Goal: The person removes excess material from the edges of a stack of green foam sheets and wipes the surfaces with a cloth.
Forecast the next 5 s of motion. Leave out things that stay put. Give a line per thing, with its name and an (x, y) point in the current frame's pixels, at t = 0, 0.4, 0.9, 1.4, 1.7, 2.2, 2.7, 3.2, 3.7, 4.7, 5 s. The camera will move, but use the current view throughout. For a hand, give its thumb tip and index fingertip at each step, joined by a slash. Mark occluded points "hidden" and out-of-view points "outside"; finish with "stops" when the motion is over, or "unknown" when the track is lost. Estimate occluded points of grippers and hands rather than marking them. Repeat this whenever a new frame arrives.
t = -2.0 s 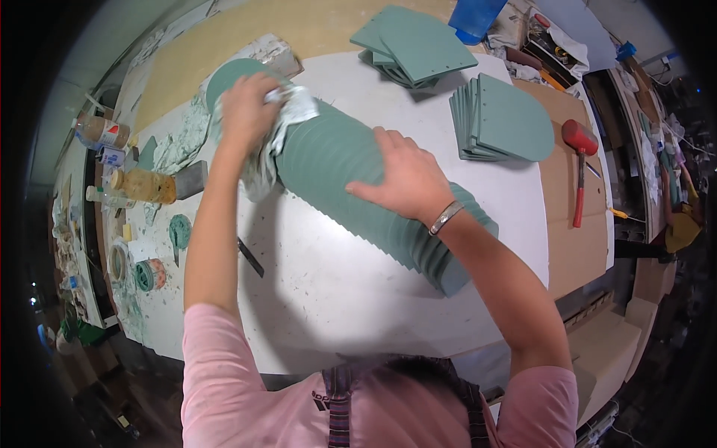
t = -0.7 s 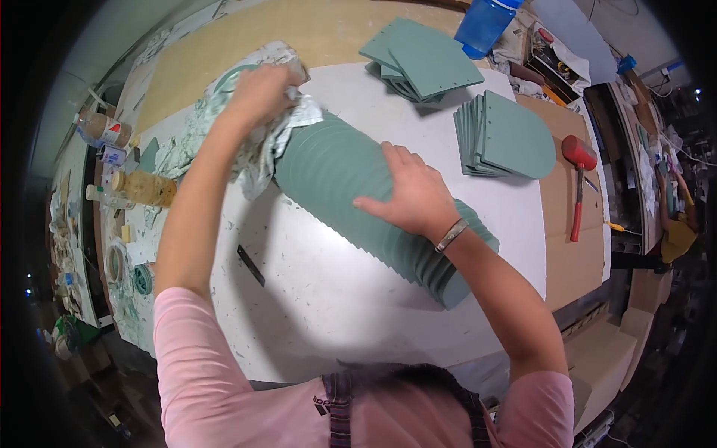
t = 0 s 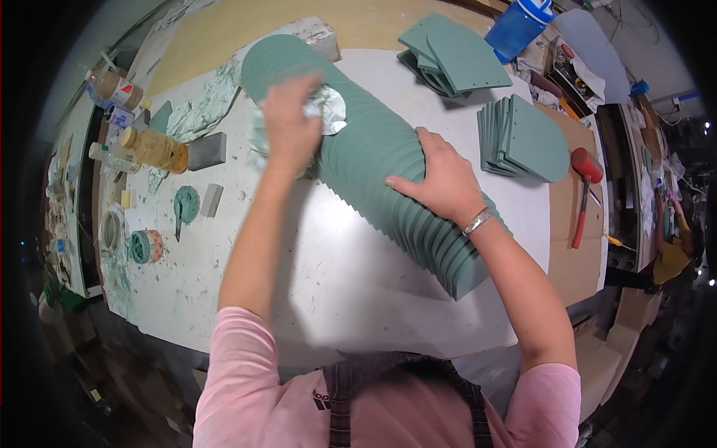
white cloth with green stains: (314, 118) (317, 130) (304, 142) (322, 117) (318, 120) (286, 97) (328, 103) (285, 176) (285, 171) (322, 120) (304, 119)
left hand: (308, 113)/(312, 86) (308, 123)/(307, 106) (297, 133)/(291, 122) (308, 111)/(312, 100) (303, 116)/(306, 106) (335, 83)/(340, 73) (338, 87)/(335, 70) (256, 178)/(243, 160) (274, 209)/(267, 206) (340, 82)/(347, 76) (323, 77)/(330, 72)
right hand: (394, 181)/(424, 130) (395, 181)/(425, 132) (393, 178)/(423, 128) (350, 145)/(390, 116) (351, 142)/(387, 91) (347, 144)/(377, 104) (345, 146)/(375, 107) (344, 143)/(373, 106) (344, 141)/(369, 106) (347, 139)/(373, 110) (342, 145)/(368, 111)

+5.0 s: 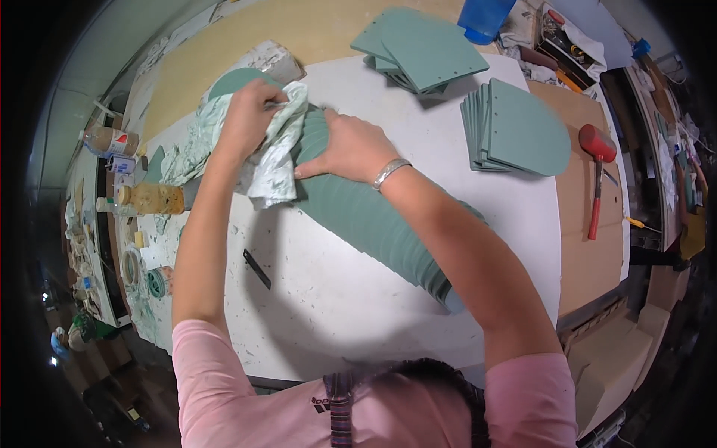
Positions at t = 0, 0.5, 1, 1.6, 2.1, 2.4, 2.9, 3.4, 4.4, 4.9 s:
white cloth with green stains: (272, 151) (284, 144) (272, 146) (254, 201) (301, 254) (370, 257) (335, 279) (299, 329) (323, 335) (306, 320)
left hand: (282, 105)/(289, 98) (294, 101)/(306, 93) (277, 93)/(282, 86) (211, 160)/(218, 158) (197, 240)/(202, 240) (330, 287)/(304, 266) (276, 329)/(293, 313) (276, 370)/(294, 355) (266, 346)/(283, 347) (304, 351)/(313, 343)
right hand: (308, 173)/(334, 130) (307, 172)/(335, 125) (302, 178)/(336, 127) (281, 179)/(304, 122) (356, 197)/(331, 197) (411, 209)/(380, 198) (342, 137)/(351, 144) (309, 349)/(311, 325) (441, 285)/(445, 259) (312, 335)/(307, 320)

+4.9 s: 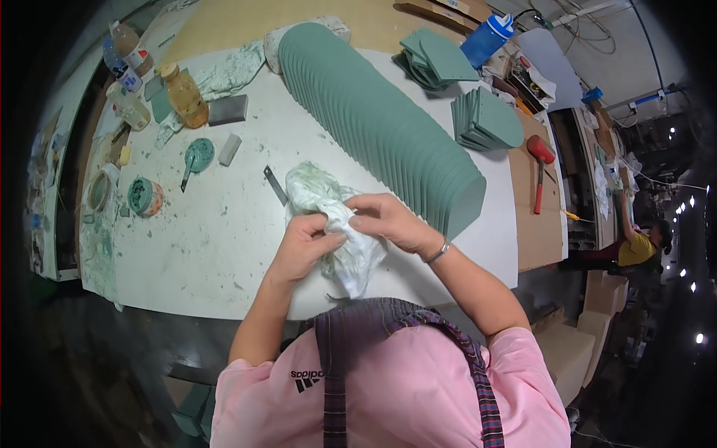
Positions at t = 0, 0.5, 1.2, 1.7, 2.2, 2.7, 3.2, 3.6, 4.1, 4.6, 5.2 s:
white cloth with green stains: (336, 222) (353, 184) (328, 99) (325, 110) (342, 96) (311, 66) (348, 88) (319, 73) (316, 121) (296, 129) (310, 124)
left hand: (345, 238)/(353, 232) (343, 166)/(333, 137) (330, 82)/(334, 72) (332, 90)/(340, 80) (354, 79)/(365, 72) (376, 73)/(380, 73) (368, 73)/(373, 72) (375, 76)/(379, 74) (331, 119)/(339, 107) (329, 140)/(337, 128) (336, 132)/(339, 120)
right hand: (354, 223)/(344, 215) (386, 138)/(374, 138) (366, 89)/(384, 91) (368, 89)/(386, 91) (362, 102)/(382, 92) (358, 101)/(384, 103) (365, 102)/(383, 103) (371, 106)/(389, 108) (371, 105)/(390, 110) stops

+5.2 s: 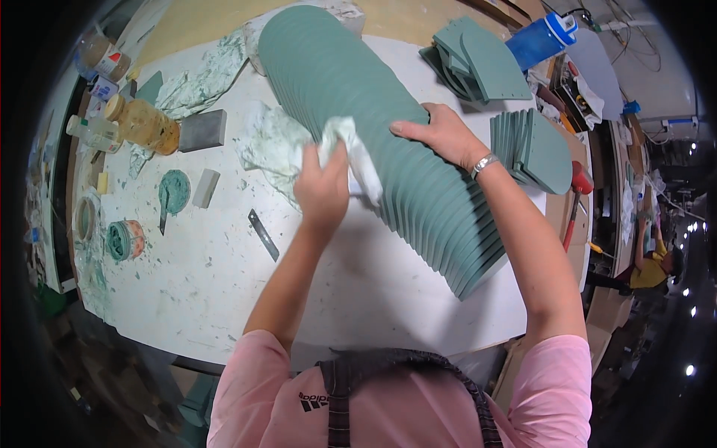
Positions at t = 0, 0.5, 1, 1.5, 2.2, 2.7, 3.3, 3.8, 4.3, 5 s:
white cloth with green stains: (308, 151) (285, 125) (286, 106) (277, 72) (285, 89) (285, 117) (317, 195) stops
small light grey sanding block: (205, 188) (205, 188) (205, 188) (205, 188) (205, 188) (205, 188) (205, 188) (208, 173) (348, 11) outside
left hand: (341, 168)/(345, 152) (325, 126)/(323, 107) (293, 81)/(288, 63) (303, 40)/(301, 32) (283, 48)/(279, 40) (285, 115)/(280, 102) (167, 224)/(166, 222) (210, 180)/(204, 163) (324, 18)/(337, 6) (290, 0)/outside
right hand: (394, 129)/(411, 128) (366, 92)/(403, 69) (353, 90)/(390, 82) (351, 92)/(389, 83) (354, 91)/(391, 80) (355, 92)/(393, 73) (359, 83)/(391, 68) (352, 88)/(385, 73) stops

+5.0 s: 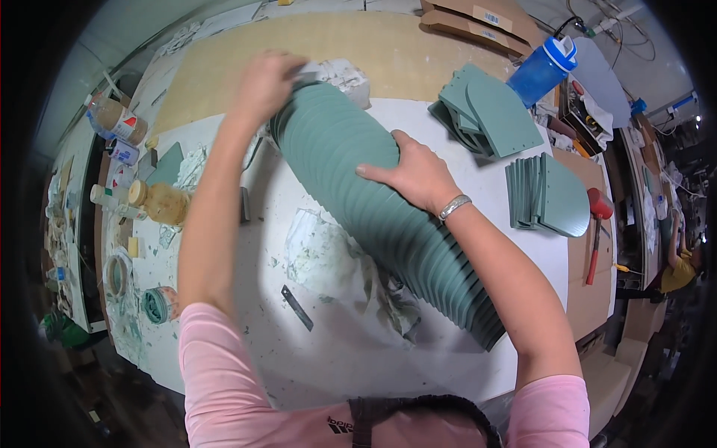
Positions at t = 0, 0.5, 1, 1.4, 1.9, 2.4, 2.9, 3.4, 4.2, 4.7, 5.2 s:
small light grey sanding block: (305, 71) (284, 76) (280, 98) (281, 119) (331, 90) (321, 93) (303, 92) (329, 92) (333, 116) (356, 117) (319, 163)
left hand: (290, 75)/(302, 59) (277, 89)/(274, 73) (280, 110)/(266, 103) (283, 128)/(268, 128) (318, 101)/(317, 87) (317, 101)/(317, 89) (305, 105)/(302, 90) (319, 103)/(316, 88) (323, 127)/(320, 109) (342, 129)/(344, 112) (316, 174)/(317, 155)
right hand: (361, 174)/(397, 148) (361, 173)/(395, 151) (363, 172)/(397, 147) (364, 170)/(398, 142) (365, 170)/(399, 141) (366, 171)/(400, 147) (362, 172)/(397, 143) (364, 171)/(399, 138) (361, 169)/(397, 139) (363, 169)/(399, 140) (392, 137)/(396, 145)

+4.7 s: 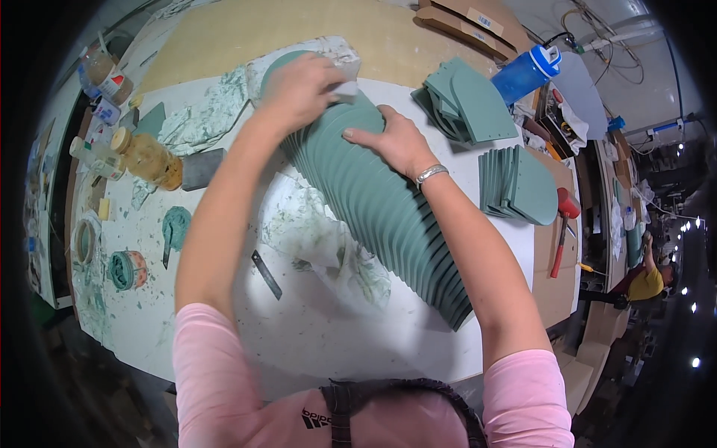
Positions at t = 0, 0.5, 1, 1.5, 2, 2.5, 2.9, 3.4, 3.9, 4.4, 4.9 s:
white cloth with green stains: (317, 237) (317, 237) (317, 237) (317, 237) (374, 314) (357, 298) stops
small light grey sanding block: (345, 87) (303, 128) (324, 152) (316, 187) (335, 253) (304, 186) (300, 153) (313, 108) (277, 80) (263, 68) (267, 79)
left hand: (330, 97)/(335, 82) (299, 138)/(302, 120) (318, 157)/(321, 135) (311, 188)/(312, 172) (336, 251)/(328, 250) (305, 176)/(294, 177) (312, 147)/(295, 146) (321, 116)/(301, 112) (287, 93)/(270, 96) (271, 76)/(257, 81) (269, 85)/(259, 78)
right hand: (346, 137)/(381, 116) (376, 110)/(378, 121) stops

